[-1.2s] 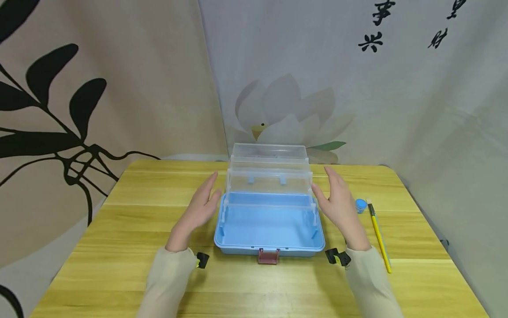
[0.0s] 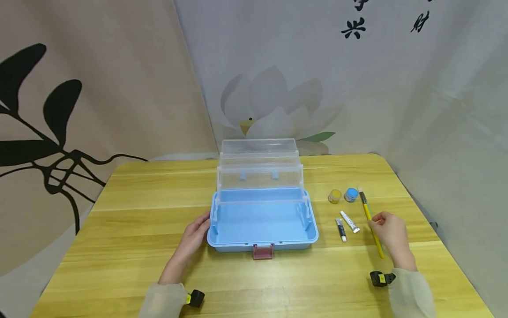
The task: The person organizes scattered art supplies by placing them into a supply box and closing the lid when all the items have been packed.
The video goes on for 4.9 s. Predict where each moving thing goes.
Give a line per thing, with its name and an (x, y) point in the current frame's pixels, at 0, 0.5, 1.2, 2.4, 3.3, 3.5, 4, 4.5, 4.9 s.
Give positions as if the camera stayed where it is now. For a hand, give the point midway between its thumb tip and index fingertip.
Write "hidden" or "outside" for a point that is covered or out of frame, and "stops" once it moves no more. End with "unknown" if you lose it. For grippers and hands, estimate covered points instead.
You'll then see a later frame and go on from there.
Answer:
white paint tube: (349, 221) (349, 221) (352, 218) (283, 182) (236, 191) (235, 191) (234, 192) (239, 192) (239, 192)
right hand: (366, 222) (351, 225) (350, 224) (284, 188) (239, 191) (237, 193) (236, 193) (247, 188) (267, 188)

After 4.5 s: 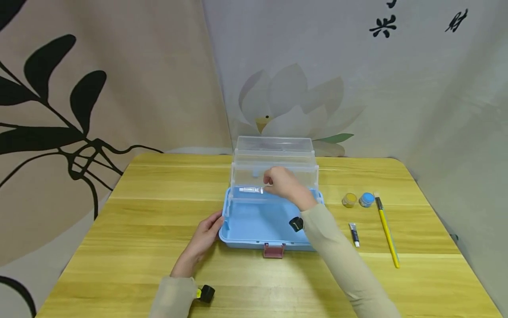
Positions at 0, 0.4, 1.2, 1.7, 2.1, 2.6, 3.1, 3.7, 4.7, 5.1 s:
black paint tube: (354, 234) (354, 234) (354, 234) (354, 234) (354, 234) (354, 233) (353, 223) (334, 193) (291, 188) (288, 189)
right hand: (261, 187) (280, 188) (340, 210) (352, 224) (352, 227) (350, 235) (351, 228) (333, 199) (291, 191) (290, 192)

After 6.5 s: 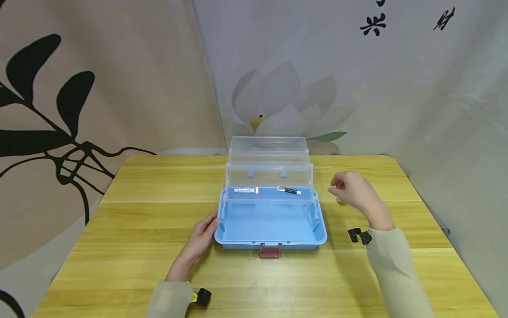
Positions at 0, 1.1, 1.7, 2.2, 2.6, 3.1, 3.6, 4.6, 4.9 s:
yellow paintbrush: (375, 214) (375, 214) (375, 214) (381, 226) (379, 226) (380, 225) (385, 209) (351, 172) (333, 162)
right hand: (326, 190) (372, 219) (377, 226) (377, 229) (375, 230) (377, 231) (384, 221) (353, 179) (334, 169)

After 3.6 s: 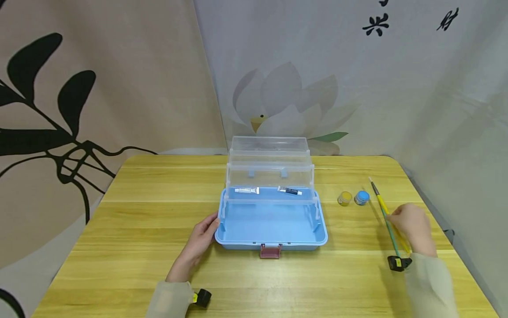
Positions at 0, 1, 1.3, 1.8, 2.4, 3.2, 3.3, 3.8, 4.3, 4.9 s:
yellow paintbrush: (387, 211) (354, 174) (335, 164) (296, 157) (273, 159) (268, 163) stops
right hand: (385, 222) (355, 180) (335, 170) (302, 162) (281, 159) (272, 165) (272, 165) (271, 166) (280, 163) (309, 161)

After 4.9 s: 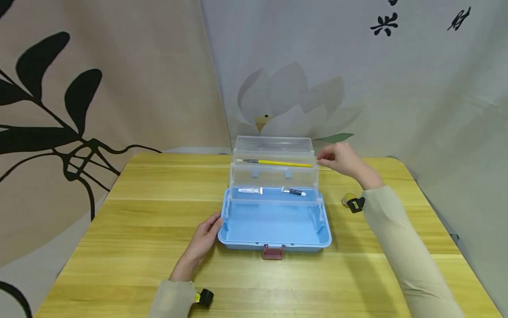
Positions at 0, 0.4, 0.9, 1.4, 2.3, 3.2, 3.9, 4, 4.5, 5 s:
thin green paintbrush: (382, 215) (382, 215) (382, 215) (382, 215) (394, 224) (355, 164) (298, 147) (292, 148) (266, 156) (260, 161)
right hand: (314, 162) (336, 170) (366, 188) (383, 209) (389, 224) (358, 171) (305, 153) (297, 154) (272, 159) (267, 163)

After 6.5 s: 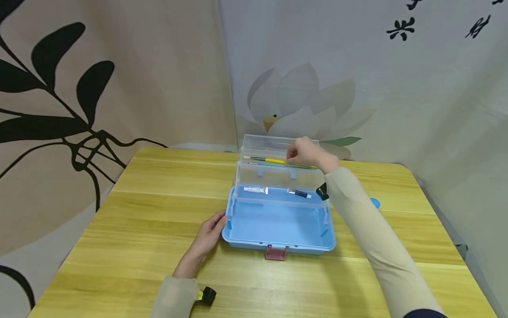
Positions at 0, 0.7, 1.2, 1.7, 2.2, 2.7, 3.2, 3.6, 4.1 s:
small paint jar with blue lid: (375, 203) (375, 203) (375, 203) (375, 203) (374, 205) (374, 206) (372, 190) (357, 171) (336, 154)
right hand: (283, 164) (321, 166) (351, 180) (371, 192) (368, 203) (368, 205) (366, 190) (353, 173) (332, 157)

